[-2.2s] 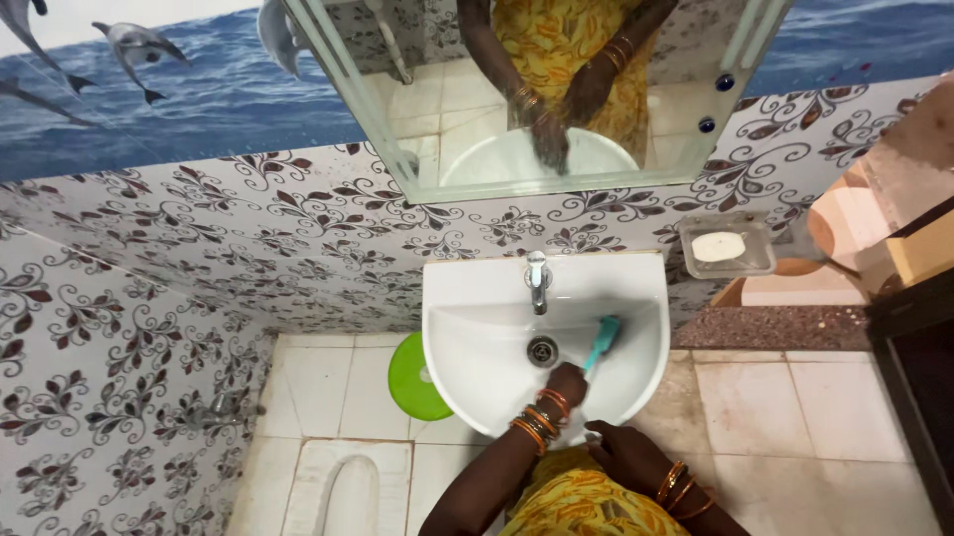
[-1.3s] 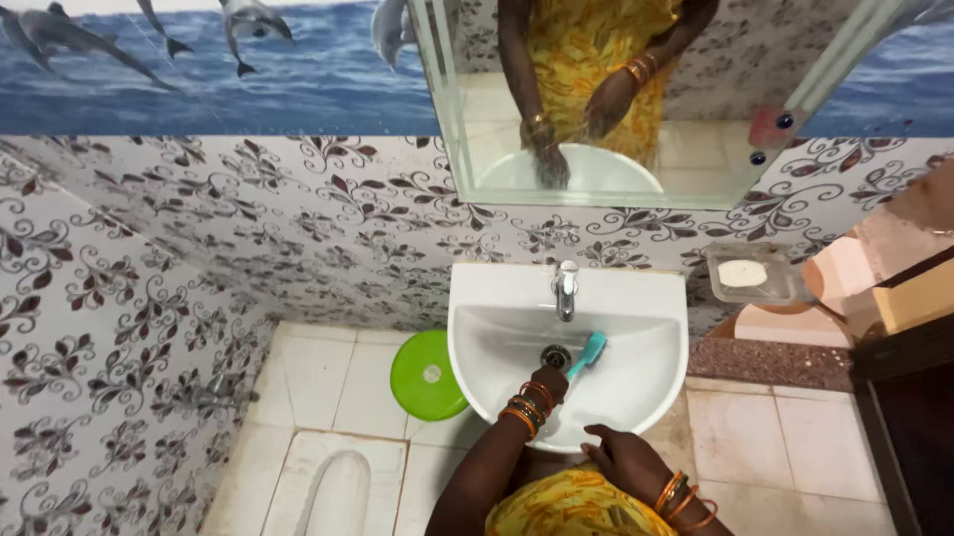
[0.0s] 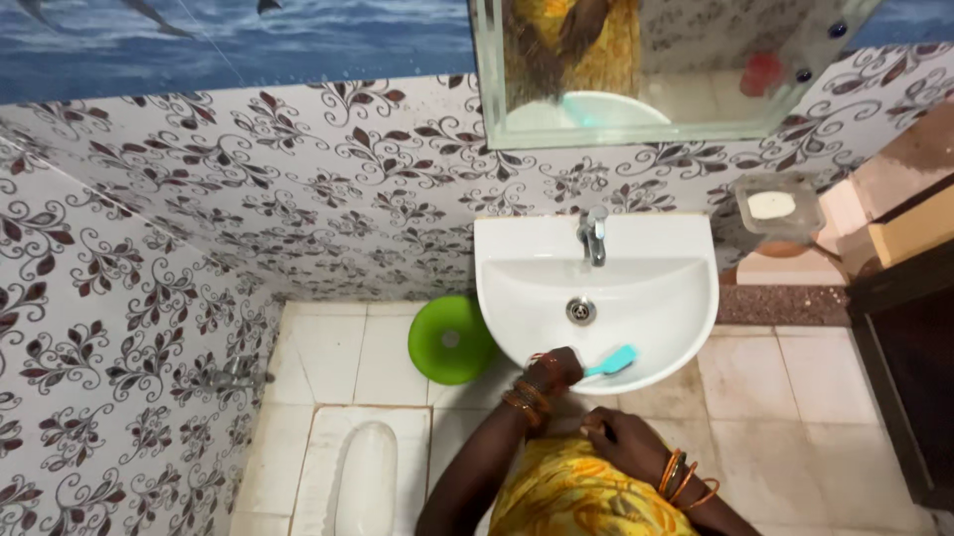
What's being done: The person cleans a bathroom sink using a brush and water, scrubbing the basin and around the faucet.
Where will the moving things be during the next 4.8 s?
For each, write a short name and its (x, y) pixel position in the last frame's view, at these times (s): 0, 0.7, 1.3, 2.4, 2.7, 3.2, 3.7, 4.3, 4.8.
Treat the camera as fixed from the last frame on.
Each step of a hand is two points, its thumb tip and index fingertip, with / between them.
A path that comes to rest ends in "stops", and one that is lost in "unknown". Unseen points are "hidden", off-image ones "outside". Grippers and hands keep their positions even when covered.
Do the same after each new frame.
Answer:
turquoise scrub brush: (596, 369) (636, 371) (643, 378) (694, 341) (597, 375) (626, 356) (580, 352) (638, 324) (550, 325)
left hand: (565, 378)/(564, 377) (615, 391)/(610, 389) (662, 435)/(663, 425) (739, 367)/(734, 359) (652, 388)/(646, 381) (675, 369)/(673, 362) (627, 355)/(625, 347) (670, 337)/(666, 325) (587, 340)/(583, 332)
right hand: (585, 435)/(588, 431) (623, 410)/(623, 402) (647, 388)/(645, 370) (732, 365)/(738, 370) (647, 387)/(647, 386) (678, 370)/(681, 376) (628, 360)/(630, 362) (673, 339)/(676, 342) (587, 346)/(590, 347)

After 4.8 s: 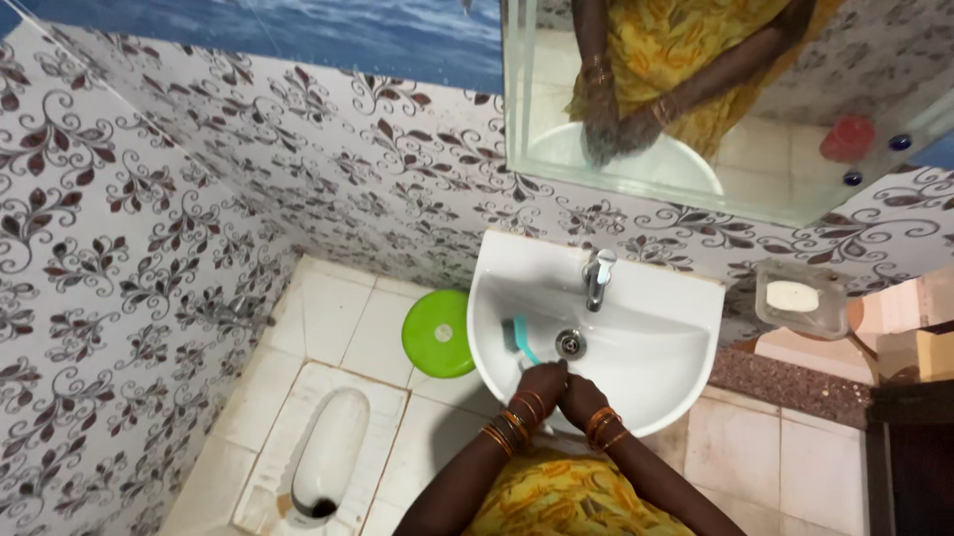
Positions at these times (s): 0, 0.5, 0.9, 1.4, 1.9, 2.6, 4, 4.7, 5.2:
turquoise scrub brush: (532, 356) (641, 371) (577, 360) (589, 358) (574, 359) (628, 364) (531, 365) (595, 407) (571, 415)
left hand: (563, 381)/(563, 372) (659, 402)/(664, 390) (587, 379)/(590, 364) (610, 376)/(612, 368) (600, 376)/(602, 366) (648, 394)/(652, 384) (574, 398)/(569, 396) (635, 430)/(637, 425) (616, 445)/(614, 432)
right hand: (562, 387)/(566, 388) (656, 404)/(662, 411) (587, 382)/(593, 381) (604, 385)/(612, 384) (590, 385)/(596, 382) (648, 394)/(657, 399) (573, 400)/(574, 397) (644, 426)/(650, 427) (623, 441)/(628, 445)

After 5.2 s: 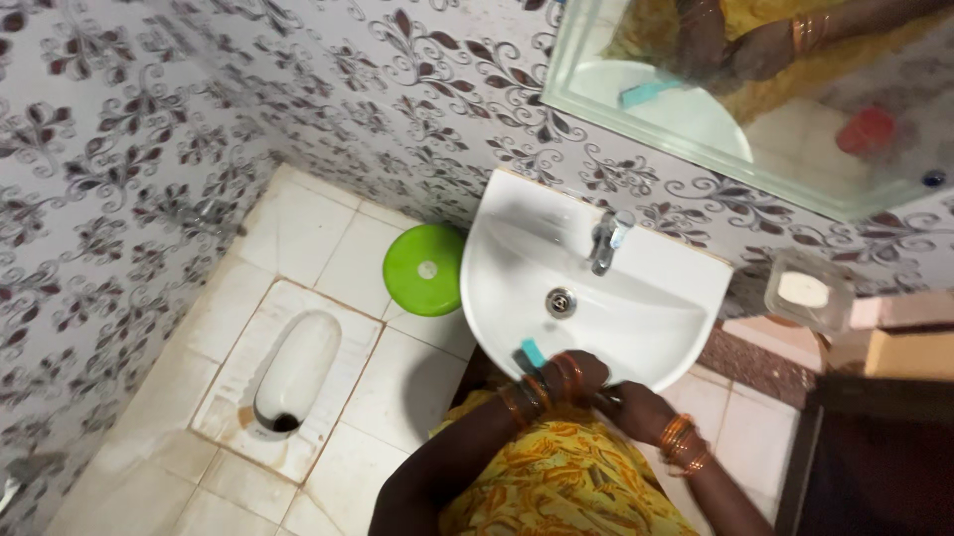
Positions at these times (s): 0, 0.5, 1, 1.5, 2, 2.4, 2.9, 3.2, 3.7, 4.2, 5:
turquoise scrub brush: (549, 371) (558, 379) (587, 364) (539, 349) (629, 319) (559, 338) (563, 345) (589, 318) (528, 332) (622, 337) (583, 336)
left hand: (590, 403)/(588, 390) (600, 409)/(597, 402) (598, 400)/(606, 394) (566, 380)/(560, 376) (661, 426)/(682, 401) (661, 439)/(679, 416) (660, 459)/(674, 432) (640, 460)/(654, 433) (624, 442)/(637, 416) (574, 412)/(582, 386) (596, 352)/(592, 347)
right hand: (599, 399)/(602, 403) (605, 413)/(618, 421) (613, 400)/(619, 404) (571, 386)/(574, 388) (637, 347)/(646, 350) (582, 353)/(595, 354) (594, 359)/(605, 356) (621, 346)/(630, 341) (553, 347)/(548, 335) (634, 357)/(631, 350) (580, 359)/(597, 341)

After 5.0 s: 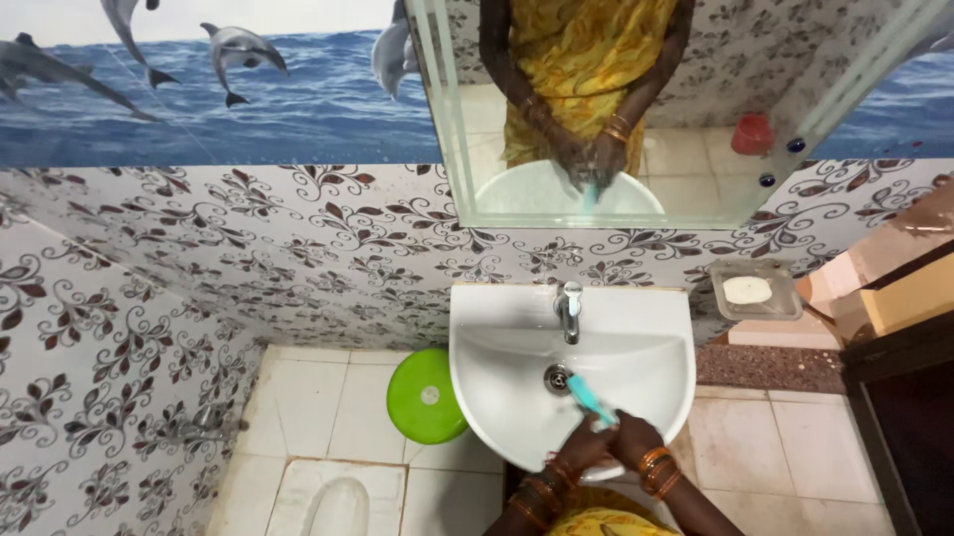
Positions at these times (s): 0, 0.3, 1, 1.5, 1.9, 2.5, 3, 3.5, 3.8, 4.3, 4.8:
turquoise scrub brush: (599, 411) (632, 399) (620, 410) (541, 405) (628, 406) (530, 388) (631, 389) (547, 407) (577, 447) (669, 456) (531, 461)
left hand: (617, 424)/(613, 419) (639, 413)/(651, 425) (645, 407)/(661, 418) (594, 436)/(581, 419) (657, 416)/(659, 428) (576, 432)/(566, 416) (657, 446)/(646, 431) (584, 422)/(586, 423) (623, 444)/(634, 450) (730, 481)/(736, 474) (582, 482)/(582, 489)
right hand: (605, 436)/(616, 411) (628, 432)/(642, 424) (635, 423)/(636, 411) (566, 429)/(561, 407) (642, 438)/(643, 418) (541, 416)/(538, 390) (637, 425)/(639, 404) (571, 439)/(563, 411) (621, 464)/(607, 446) (709, 497)/(694, 466) (572, 508)/(552, 471)

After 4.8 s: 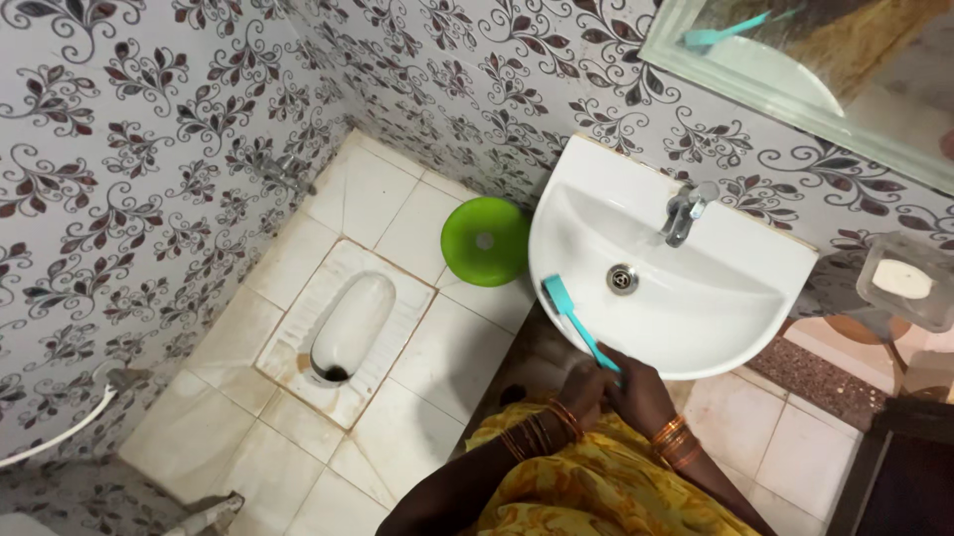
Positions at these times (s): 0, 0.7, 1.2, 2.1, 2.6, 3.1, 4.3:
turquoise scrub brush: (581, 331) (580, 287) (580, 291) (604, 194) (639, 198) (649, 216) (725, 268)
left hand: (616, 371)/(613, 377) (607, 307)/(608, 322) (615, 309)/(619, 320) (614, 230)/(620, 240) (647, 225)/(650, 236) (651, 252)/(656, 265) (726, 304)/(721, 313)
right hand: (609, 382)/(604, 345) (593, 321)/(593, 294) (610, 321)/(599, 291) (615, 241)/(614, 212) (638, 242)/(649, 214) (646, 272)/(656, 239) (716, 314)/(734, 287)

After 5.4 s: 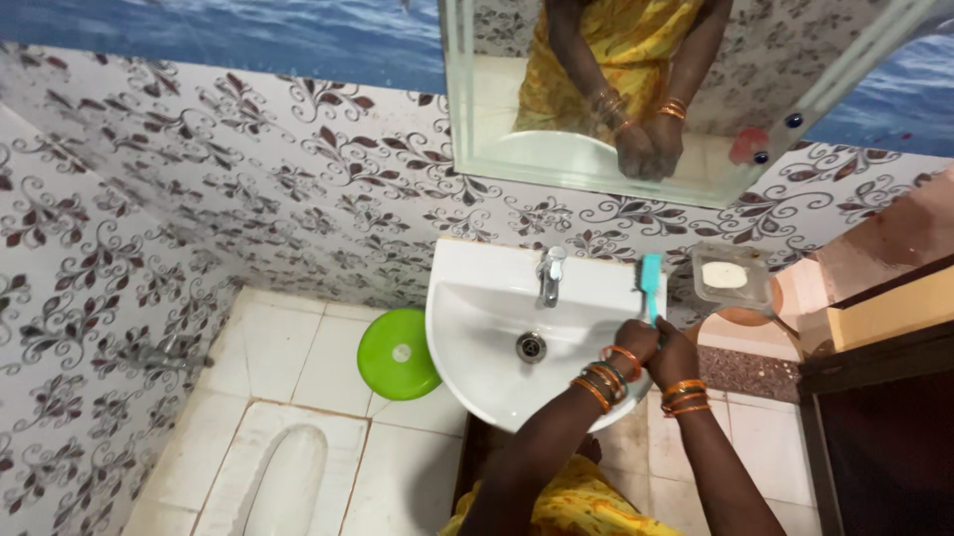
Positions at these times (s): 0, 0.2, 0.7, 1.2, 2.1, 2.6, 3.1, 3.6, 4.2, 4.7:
turquoise scrub brush: (651, 304) (588, 293) (648, 342) (531, 383) (513, 366) (582, 356) (489, 338) (587, 350) (502, 343) (609, 364)
left hand: (656, 330)/(655, 339) (605, 327)/(605, 336) (658, 370)/(657, 377) (566, 403)/(556, 405) (538, 392)/(533, 391) (591, 373)/(593, 378) (518, 354)/(516, 347) (604, 371)/(602, 373) (530, 376)/(527, 376) (611, 398)/(617, 398)
right hand: (639, 342)/(659, 317) (592, 341)/(604, 309) (643, 384)/(659, 354) (548, 408)/(549, 394) (523, 393)/(522, 373) (582, 384)/(583, 375) (509, 365)/(505, 351) (593, 373)/(595, 366) (518, 369)/(518, 360) (597, 393)/(607, 386)

